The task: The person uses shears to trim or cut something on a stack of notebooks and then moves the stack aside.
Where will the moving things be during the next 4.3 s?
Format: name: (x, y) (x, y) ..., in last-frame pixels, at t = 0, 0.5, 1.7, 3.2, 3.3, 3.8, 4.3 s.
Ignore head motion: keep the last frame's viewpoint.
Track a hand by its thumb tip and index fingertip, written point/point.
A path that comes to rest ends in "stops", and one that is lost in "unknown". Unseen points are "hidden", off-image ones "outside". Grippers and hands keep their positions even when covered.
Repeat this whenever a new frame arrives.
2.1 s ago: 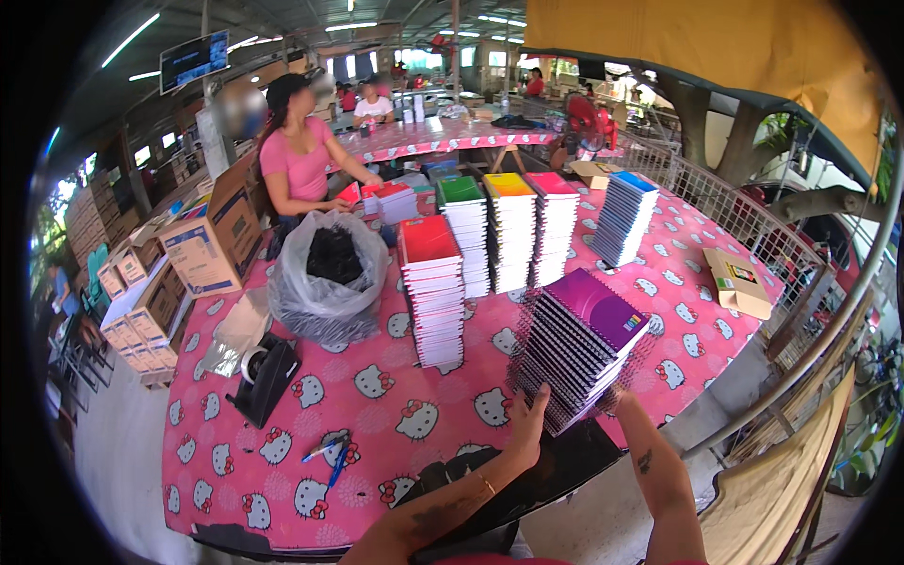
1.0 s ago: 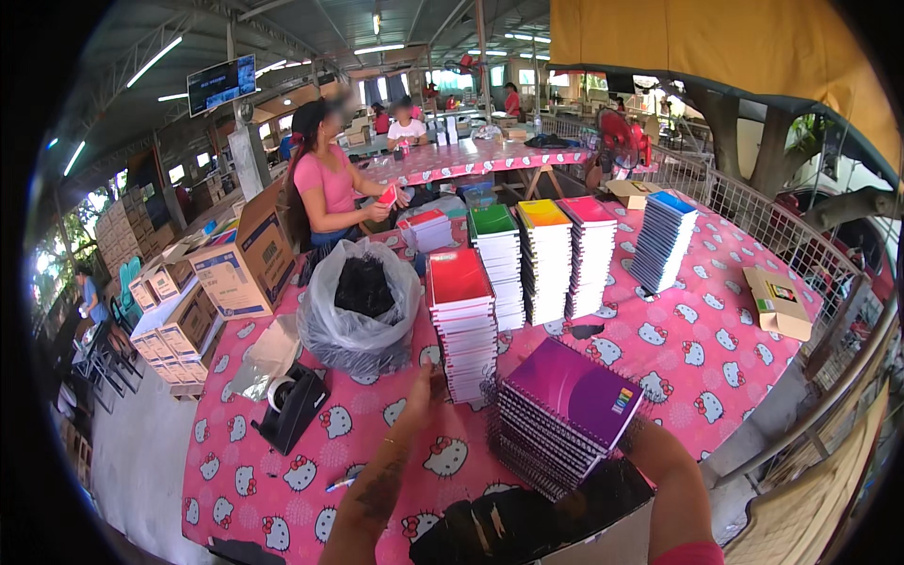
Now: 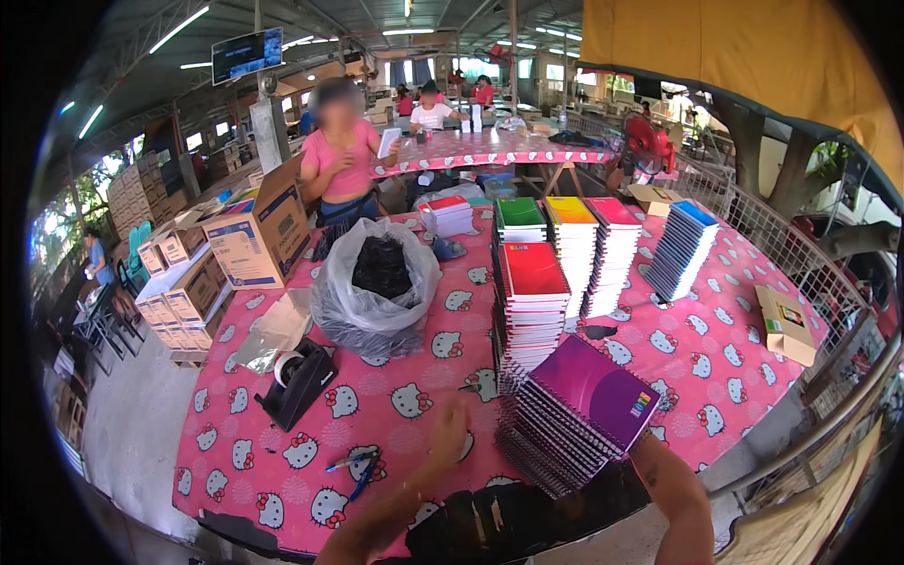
stack of purple spiral notebooks: (579, 412) (573, 411) (565, 444) stops
blue-handled shears: (362, 468) (362, 468) (520, 436) (517, 448) stops
left hand: (471, 400)/(474, 396) (514, 459)/(515, 455) (508, 417)/(531, 416) (509, 436)/(530, 430) (508, 427)/(529, 423) (506, 435)/(526, 434) (507, 440)/(524, 437)
right hand: (620, 452)/(615, 432) (601, 444)/(595, 430) (508, 371)/(515, 360) (491, 361)/(498, 353) (499, 378)/(520, 364) (490, 367)/(512, 360) (499, 386)/(519, 367)

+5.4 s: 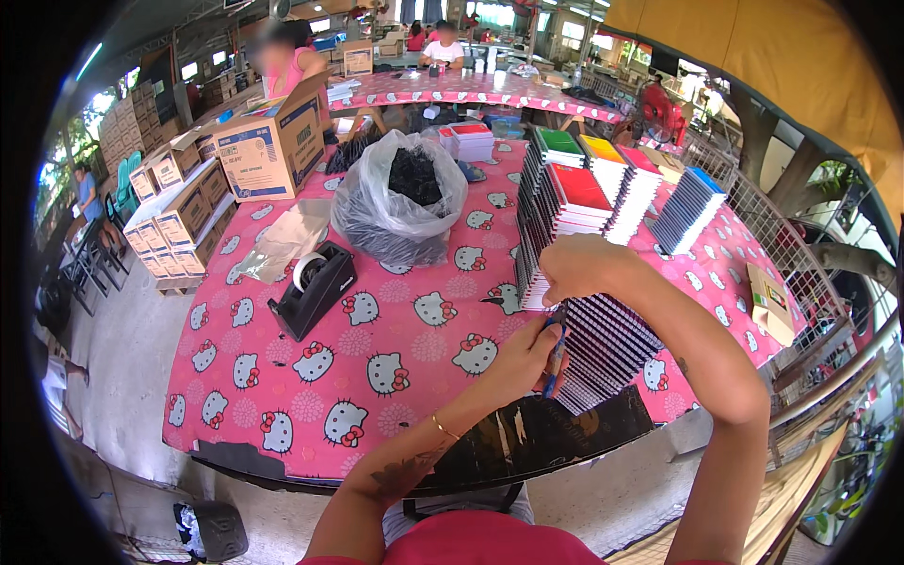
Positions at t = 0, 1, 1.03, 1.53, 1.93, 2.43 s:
blue-handled shears: (557, 342) (554, 356) (553, 356) (549, 364) (546, 370) (545, 373)
left hand: (557, 330)/(565, 333) (551, 344)/(560, 347) (552, 343)/(560, 347) (549, 347)/(556, 353) (546, 355)/(552, 363) (544, 359)/(551, 364)
right hand: (552, 300)/(564, 284) (548, 308)/(553, 293) (551, 308)/(553, 295) (545, 308)/(544, 303) (543, 314)/(540, 307) (539, 315)/(535, 308)

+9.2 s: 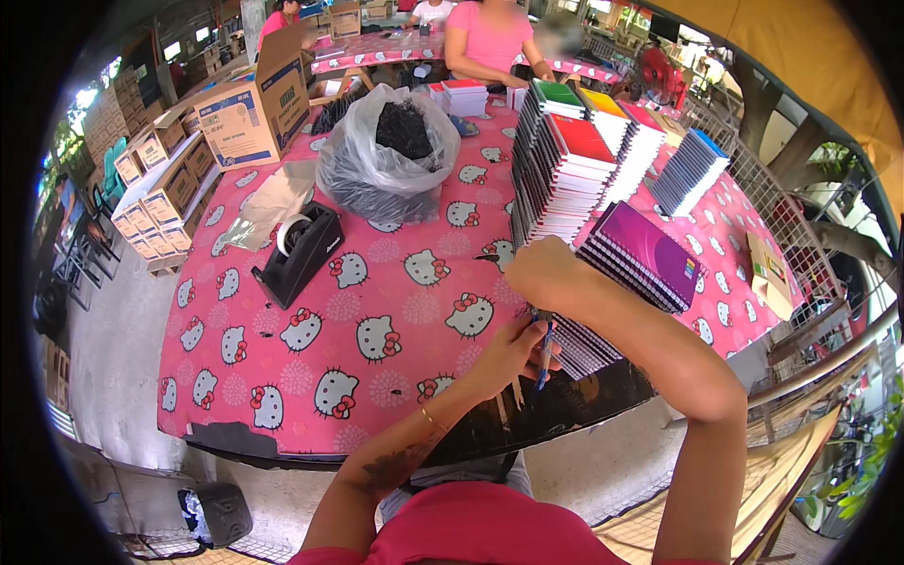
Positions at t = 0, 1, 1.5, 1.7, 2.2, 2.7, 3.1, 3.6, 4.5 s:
left hand: (541, 321)/(550, 327) (548, 322)/(557, 327) (544, 332)/(552, 331) (539, 338)/(543, 333) (531, 341)/(538, 338) (536, 332)/(545, 339) (544, 324)/(550, 333) (539, 327)/(545, 336) (538, 331)/(545, 336)
right hand: (529, 284)/(528, 280) (531, 283)/(531, 278) (512, 274)/(506, 270) (505, 282)/(494, 273) (511, 271)/(490, 261) (525, 280)/(524, 274) (533, 283)/(533, 278) (532, 290)/(532, 281) (529, 295)/(531, 291)

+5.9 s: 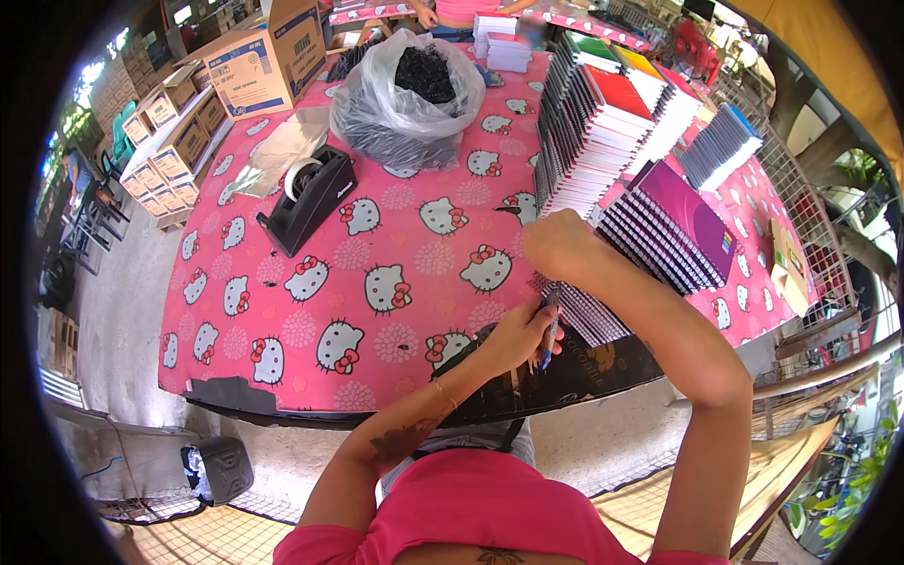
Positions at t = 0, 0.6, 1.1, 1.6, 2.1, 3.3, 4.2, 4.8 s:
right hand: (544, 257)/(547, 255) (545, 264)/(544, 258) (535, 265)/(534, 258) (543, 276)/(537, 265) (542, 278)/(538, 267) (536, 278)/(535, 270) (529, 282)/(528, 273) (528, 281)/(526, 276)

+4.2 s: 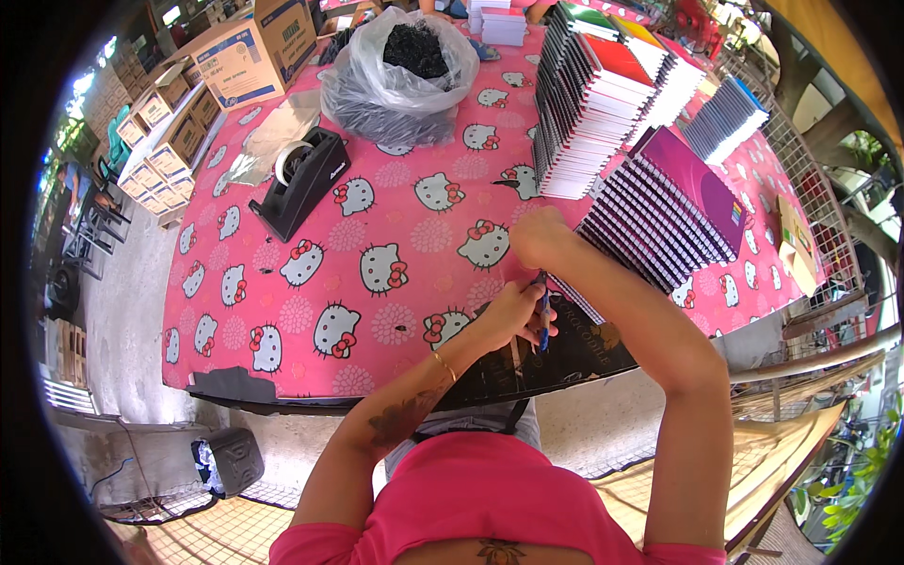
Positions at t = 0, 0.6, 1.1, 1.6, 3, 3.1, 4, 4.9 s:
stack of purple spiral notebooks: (646, 223) (646, 223) (646, 223) (646, 223) (646, 245) stops
blue-handled shears: (542, 305) (545, 306) (434, 262) (422, 251) (598, 224) (598, 225) (585, 234) (569, 227)
left hand: (541, 284)/(548, 296) (539, 280)/(547, 294) (430, 246)/(439, 254) (412, 246)/(418, 246) (577, 209)/(597, 215) (579, 211)/(595, 215) (570, 229)/(586, 227) (575, 229)/(569, 214)
right hand: (531, 258)/(530, 249) (530, 257)/(529, 251) (460, 180)/(455, 181) (440, 102)/(435, 97) (651, 219)/(633, 156) stops

